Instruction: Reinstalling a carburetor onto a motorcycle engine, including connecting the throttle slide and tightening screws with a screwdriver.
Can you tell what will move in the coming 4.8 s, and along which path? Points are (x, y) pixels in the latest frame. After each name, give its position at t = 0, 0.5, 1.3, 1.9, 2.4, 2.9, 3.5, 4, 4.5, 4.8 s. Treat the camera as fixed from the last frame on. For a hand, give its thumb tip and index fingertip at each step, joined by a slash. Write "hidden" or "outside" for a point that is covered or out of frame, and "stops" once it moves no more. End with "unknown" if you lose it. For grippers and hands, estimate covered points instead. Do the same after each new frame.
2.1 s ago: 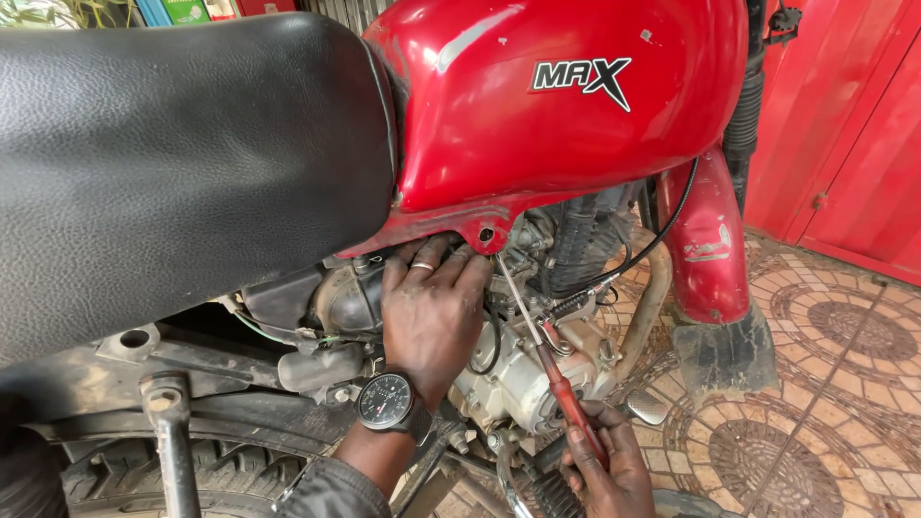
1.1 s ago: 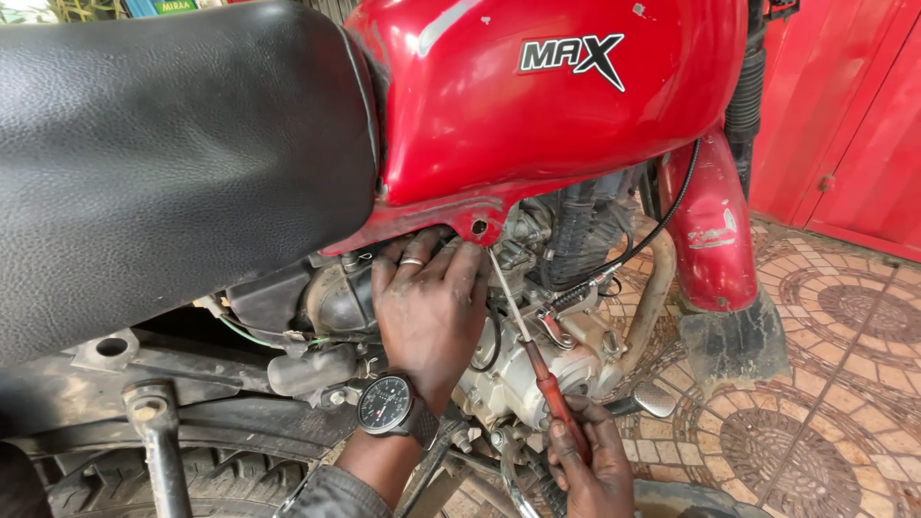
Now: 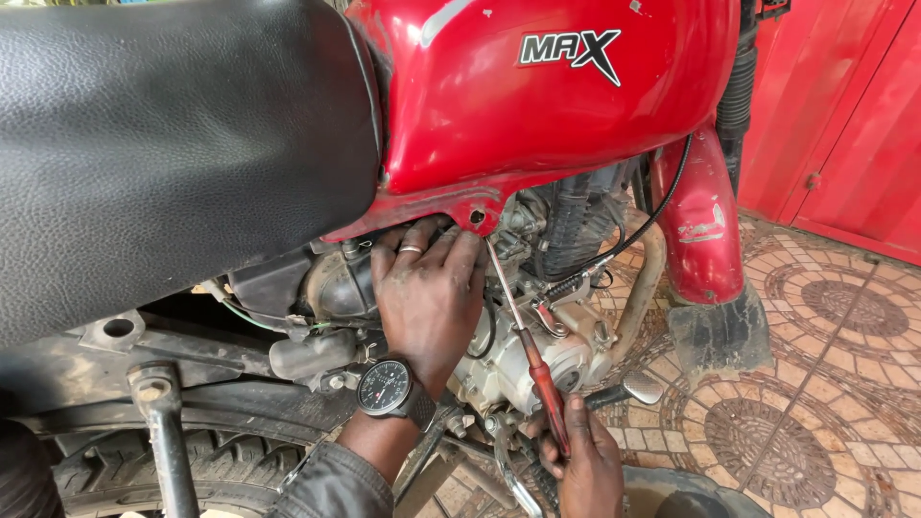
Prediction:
red-handled screwdriver: (531, 351) (533, 349) (531, 340) (521, 338) (532, 330) (547, 326) (576, 316) (586, 302) (578, 285) (581, 269)
left hand: (475, 251)/(474, 256) (457, 267)/(475, 247) (456, 266)/(470, 250) (453, 267)/(471, 247) (452, 265)/(471, 263) (464, 260)/(478, 260) (456, 258)/(474, 249) (453, 249)/(482, 246) (450, 267)/(454, 258) (445, 268)/(452, 265)
right hand: (577, 401)/(543, 391) (575, 379)/(539, 378) (555, 382)/(541, 369) (525, 389)/(540, 374) (538, 378)/(552, 360) (557, 365)/(561, 361) (597, 337)/(604, 336) (616, 304)/(608, 309) (597, 300)/(605, 290) (617, 283)/(619, 291)

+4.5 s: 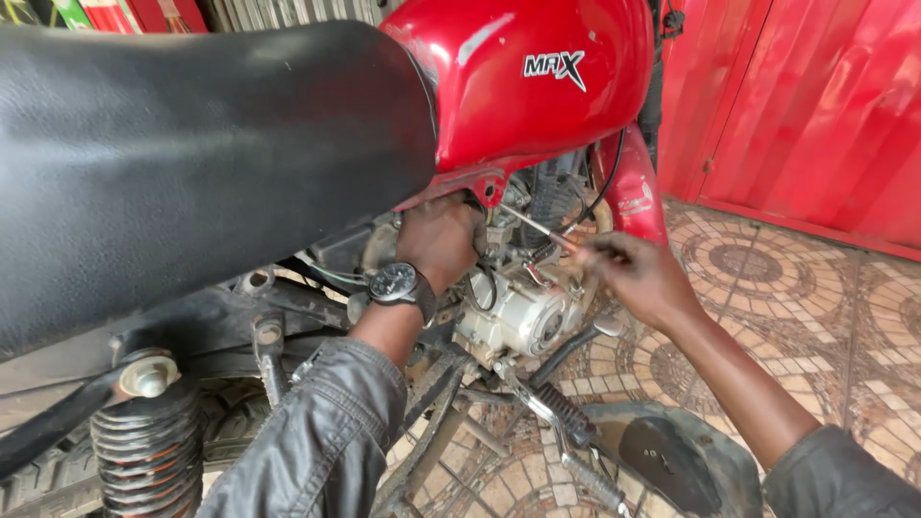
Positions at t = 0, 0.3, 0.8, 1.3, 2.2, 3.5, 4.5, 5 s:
red-handled screwdriver: (567, 243) (568, 232) (571, 234) (567, 228) (568, 226) (567, 223) (563, 226) (572, 226)
left hand: (469, 240)/(469, 234) (466, 240)/(469, 239) (467, 245)/(469, 242) (468, 244)/(468, 239) (497, 246)/(496, 232) (473, 227)/(461, 233) (497, 222)/(482, 230) (502, 208)/(479, 222)
right hand: (583, 251)/(585, 246) (595, 238)/(595, 245) (585, 254)/(596, 237) (585, 260)/(604, 233) (584, 243)/(599, 229) (586, 243)/(602, 232) (590, 235)/(599, 235) (601, 237)/(597, 229)

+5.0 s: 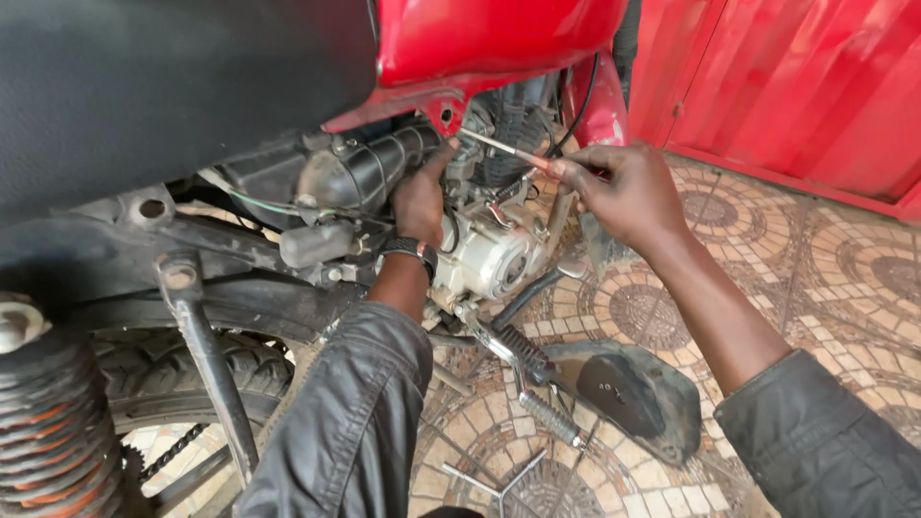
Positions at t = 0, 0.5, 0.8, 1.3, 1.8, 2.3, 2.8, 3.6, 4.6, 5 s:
left hand: (459, 139)/(436, 158) (458, 144)/(437, 150) (451, 142)/(433, 145) (446, 146)/(428, 164) (438, 136)/(435, 168) (442, 148)/(426, 170) (458, 167)/(417, 147) (433, 140)/(415, 149) (439, 137)/(406, 146) (452, 173)/(423, 160)
right hand: (565, 171)/(560, 162) (562, 178)/(560, 158) (561, 198)/(562, 178) (556, 200)/(554, 172) (556, 203)/(559, 167) (557, 182)/(560, 155) (554, 191)/(563, 164) (551, 188)/(554, 169) (561, 180)/(559, 153) (550, 181)/(548, 178)

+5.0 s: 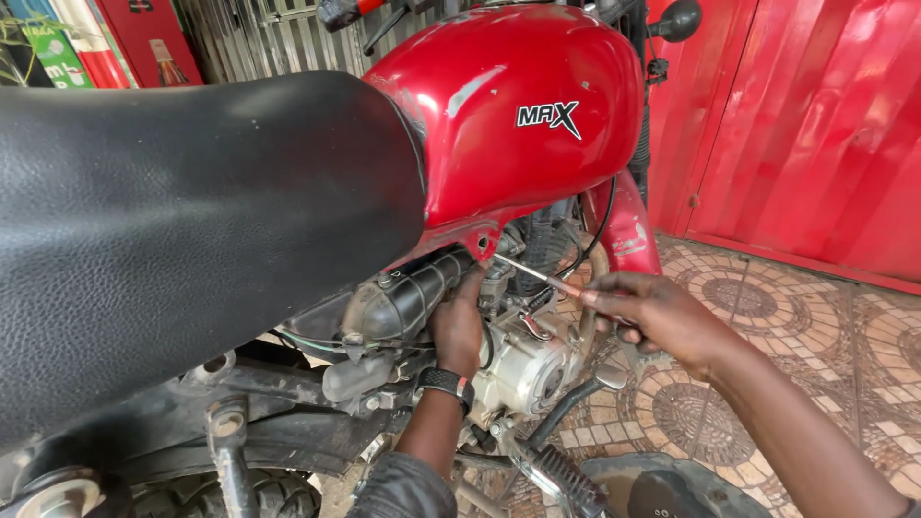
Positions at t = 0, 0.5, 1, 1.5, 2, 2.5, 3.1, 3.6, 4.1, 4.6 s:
left hand: (487, 282)/(458, 269) (486, 282)/(456, 255) (459, 309)/(483, 264) (480, 263)/(459, 268) (479, 266)/(453, 269) (475, 260)/(454, 261) (479, 261)/(463, 260) stops
right hand: (589, 298)/(584, 290) (596, 296)/(586, 295) (600, 299)/(589, 281) (596, 299)/(587, 281) (591, 311)/(591, 281) (588, 322)/(587, 292) (584, 311)/(579, 299) (597, 293)/(587, 270) (592, 286)/(590, 266) (594, 320)/(588, 275)

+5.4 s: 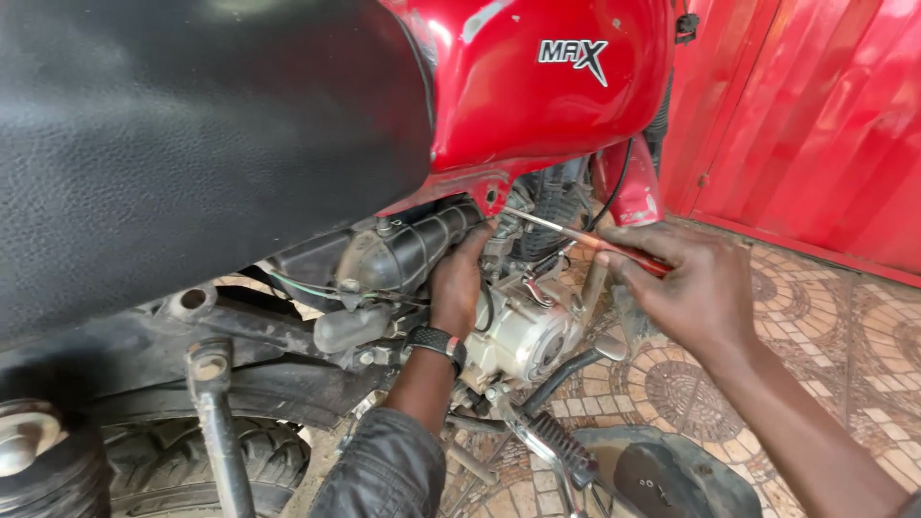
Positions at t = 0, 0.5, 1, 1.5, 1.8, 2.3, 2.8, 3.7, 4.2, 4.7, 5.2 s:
red-handled screwdriver: (581, 236) (574, 236) (576, 242) (580, 239) (582, 242) (576, 240) (581, 238) (608, 291) (738, 482) outside outside
left hand: (494, 221)/(472, 219) (488, 222)/(465, 209) (500, 238)/(444, 230) (469, 254)/(467, 233) (482, 265)/(474, 240) (482, 264)/(477, 263) (487, 258)/(476, 258) (590, 318)/(555, 273) outside outside outside
right hand: (606, 259)/(606, 236) (604, 267)/(603, 239) (596, 258)/(590, 243) (612, 273)/(614, 244) (608, 266)/(608, 233) (609, 254)/(608, 235) (599, 262)/(606, 232) (609, 318)/(599, 298) outside/(708, 500) outside outside

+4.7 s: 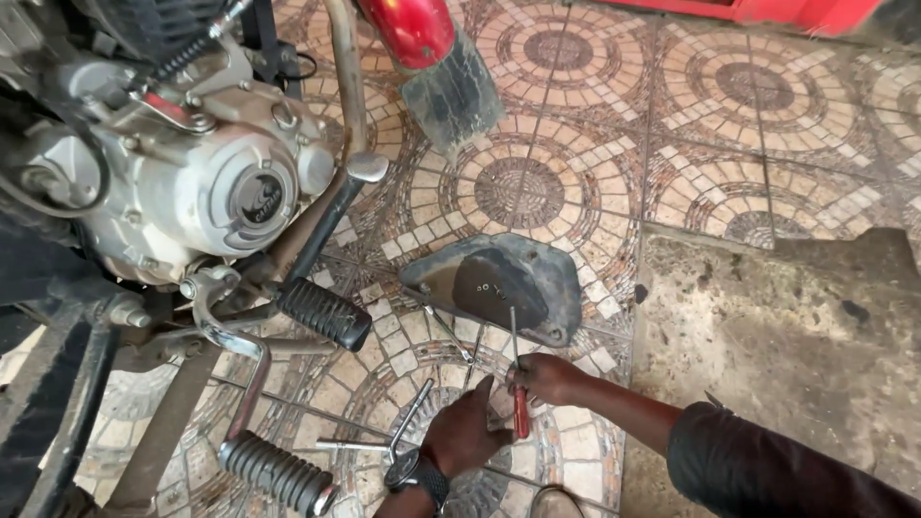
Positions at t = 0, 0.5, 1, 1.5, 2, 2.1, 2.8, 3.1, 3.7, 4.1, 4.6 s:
red-handled screwdriver: (517, 371) (493, 366) (503, 383) stops
small metal nut: (479, 288) (479, 288) (479, 288) (504, 280) (528, 273) (531, 284) (523, 300) (525, 306) (506, 312) stops
left hand: (520, 435)/(489, 373) (509, 393)/(493, 349) (495, 373)/(474, 335) (471, 383)/(466, 352) (498, 388)/(490, 356) (502, 391)/(495, 360) (474, 400)/(469, 367) (488, 442)/(486, 409) (473, 441)/(473, 406) (481, 425)/(480, 397) (481, 354)/(472, 317)
right hand: (509, 372)/(512, 388) (490, 372)/(503, 379) (475, 328)/(486, 336) (476, 301)/(476, 300) (527, 273)/(522, 274) (532, 284)/(528, 285) (526, 302)/(522, 297) (526, 307)/(523, 310) (504, 315)/(500, 316) (495, 317)/(495, 310) (503, 304)/(493, 300)

